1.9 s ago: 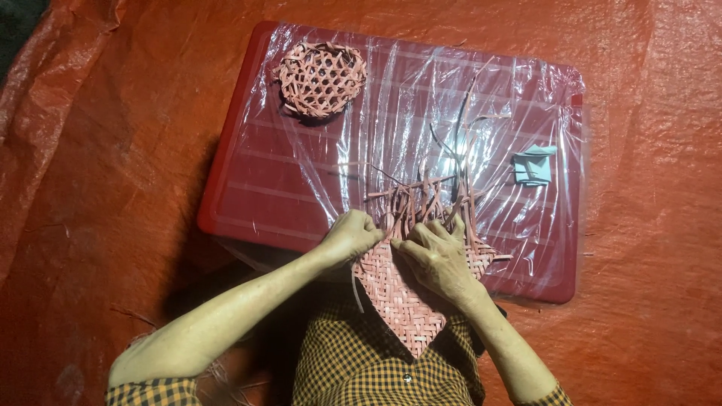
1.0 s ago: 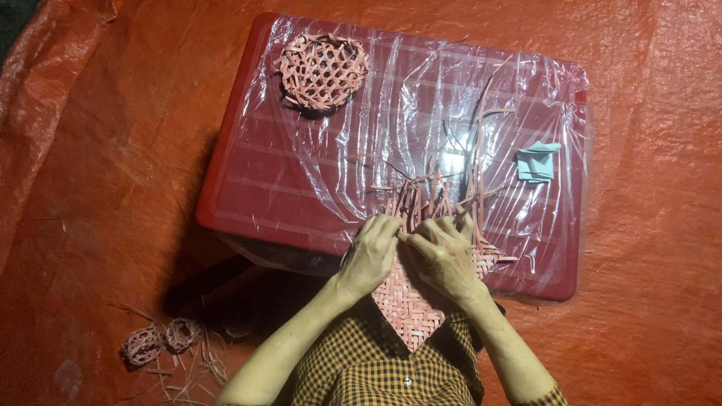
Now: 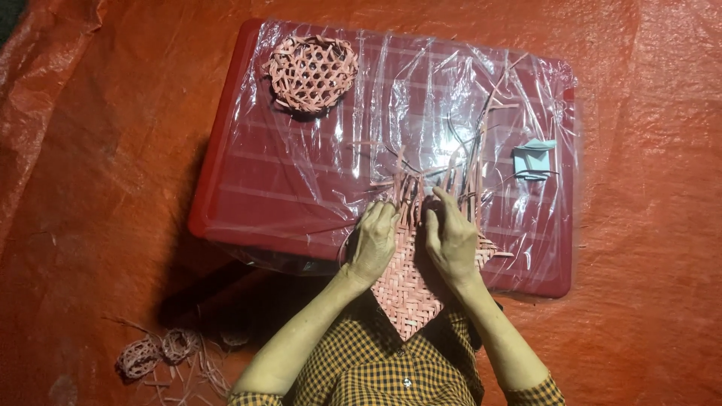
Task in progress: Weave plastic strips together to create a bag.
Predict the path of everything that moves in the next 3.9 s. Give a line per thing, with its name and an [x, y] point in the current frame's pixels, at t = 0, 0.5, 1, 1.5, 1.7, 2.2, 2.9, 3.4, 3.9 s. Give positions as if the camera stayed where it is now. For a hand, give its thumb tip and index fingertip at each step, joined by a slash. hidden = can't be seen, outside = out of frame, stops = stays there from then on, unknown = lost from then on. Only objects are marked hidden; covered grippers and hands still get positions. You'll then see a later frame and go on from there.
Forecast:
right hand: [432, 212]/[433, 194] [412, 223]/[427, 188] [402, 223]/[419, 170] [407, 225]/[407, 213] [406, 227]/[408, 219] [413, 214]/[429, 214] [410, 239]/[409, 232] [414, 242]/[414, 236] [428, 228]/[423, 214]

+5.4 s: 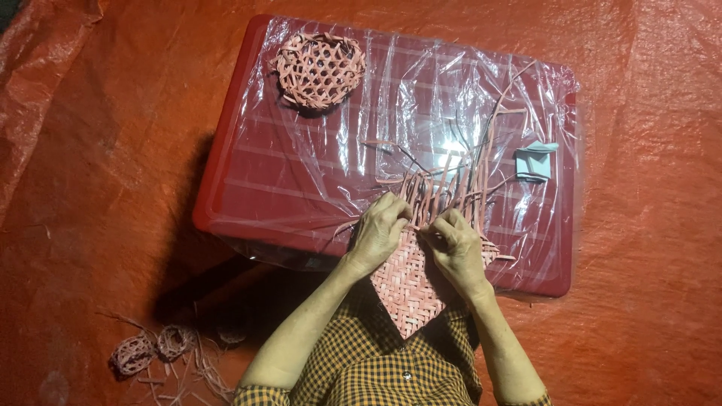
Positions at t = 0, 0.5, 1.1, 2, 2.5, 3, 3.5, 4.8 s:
left hand: [404, 221]/[408, 218] [412, 229]/[414, 225] [417, 223]/[411, 224] [415, 226]/[413, 220] [411, 228]/[419, 230] [413, 230]/[418, 230] [414, 228]/[419, 216] [421, 217]/[415, 218]
right hand: [423, 234]/[428, 236] [436, 226]/[438, 220] [455, 231]/[454, 213] [460, 245]/[468, 233] [456, 248]/[451, 231] [462, 240]/[452, 230] [434, 230]/[438, 213] [434, 253]/[423, 233]

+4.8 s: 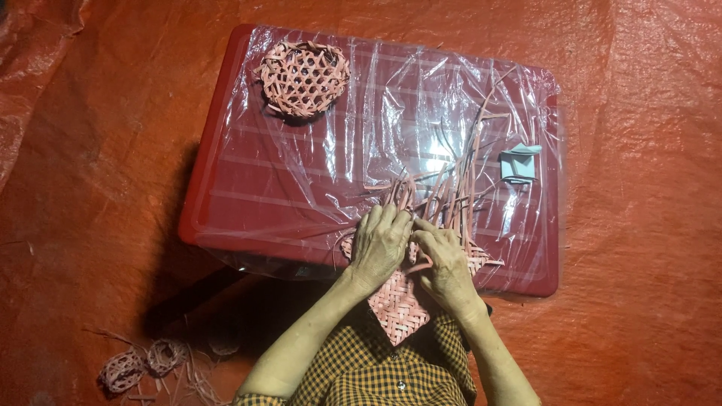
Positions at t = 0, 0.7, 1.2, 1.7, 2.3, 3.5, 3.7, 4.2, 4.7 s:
left hand: [409, 224]/[404, 225] [409, 230]/[408, 230] [409, 225]/[403, 225] [402, 246]/[406, 237] [404, 241]/[403, 242] [412, 250]/[400, 243] [410, 251]/[400, 244] [414, 233]/[403, 239] [413, 231]/[405, 233]
right hand: [424, 260]/[412, 240] [422, 258]/[416, 241] [414, 256]/[413, 250] [415, 252]/[412, 241] [409, 249]/[412, 237] [428, 238]/[428, 239] [428, 236]/[429, 242] [434, 236]/[430, 240] [443, 230]/[436, 229]

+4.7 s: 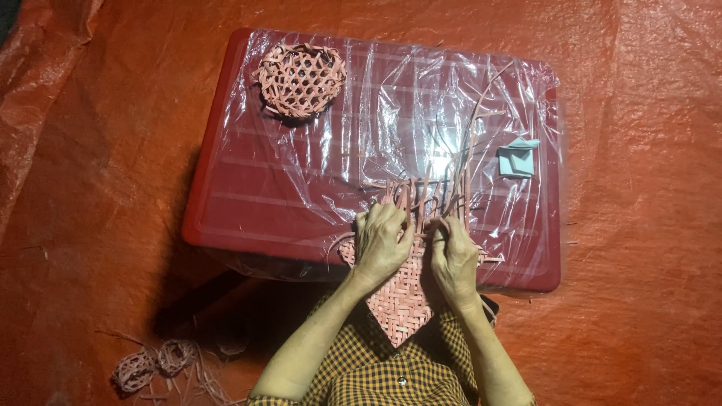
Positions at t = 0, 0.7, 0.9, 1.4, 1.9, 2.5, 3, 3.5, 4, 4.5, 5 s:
pink woven plastic-strip panel: [405, 271] [406, 267] [407, 266] [411, 266] [409, 274] [413, 286] [410, 250] [419, 233] [418, 230] [415, 233] [418, 236]
left hand: [411, 229]/[403, 231] [374, 207]/[386, 203] [371, 213]/[379, 207] [398, 235]/[393, 223] [398, 241]/[396, 230] [397, 244]/[394, 241] [402, 214]/[396, 208] [405, 204]/[416, 191] [413, 206]/[419, 198] [421, 199]/[427, 194] [432, 196]/[427, 200]
right hand: [440, 228]/[433, 227] [441, 234]/[430, 222] [444, 236]/[430, 221] [455, 236]/[435, 222] [457, 246]/[439, 235] [466, 311]/[450, 258] [460, 223]/[439, 209] [453, 199]/[445, 186] [456, 186]/[457, 201] [480, 180]/[467, 194] [501, 196]/[501, 193]

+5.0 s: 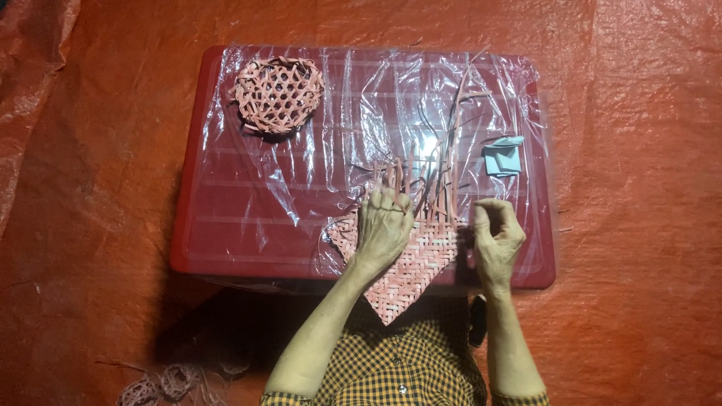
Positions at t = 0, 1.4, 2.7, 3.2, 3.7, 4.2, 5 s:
left hand: [411, 211]/[407, 215] [424, 223]/[417, 218] [422, 225]/[419, 216] [424, 221]/[418, 216] [423, 222]/[418, 219] [433, 217]/[418, 219] [410, 206]/[416, 203]
right hand: [477, 206]/[478, 203] [442, 233]/[443, 216] [438, 229]/[441, 222] [446, 236]/[457, 218] [460, 210]/[467, 199] [437, 230]/[440, 217] [433, 229]/[431, 217]

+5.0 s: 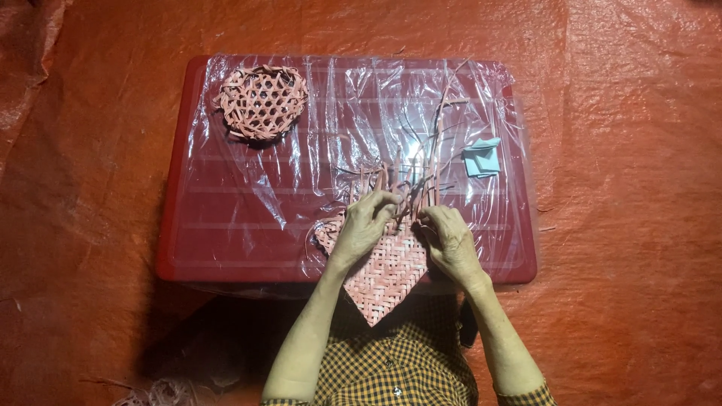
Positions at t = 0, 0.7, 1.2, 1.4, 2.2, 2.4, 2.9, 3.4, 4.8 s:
left hand: [396, 208]/[403, 204] [406, 207]/[400, 206] [408, 207]/[402, 212] [407, 211]/[402, 198] [404, 206]/[399, 203] [405, 208]/[402, 204] [407, 210]/[405, 175] [400, 207]/[398, 201] [412, 213]/[402, 209]
right hand: [420, 229]/[417, 217] [421, 230]/[418, 218] [420, 228]/[419, 211] [419, 227]/[417, 207] [414, 224]/[417, 198] [418, 226]/[417, 206] [417, 227]/[416, 204] [414, 226]/[413, 206] [411, 229]/[412, 221]

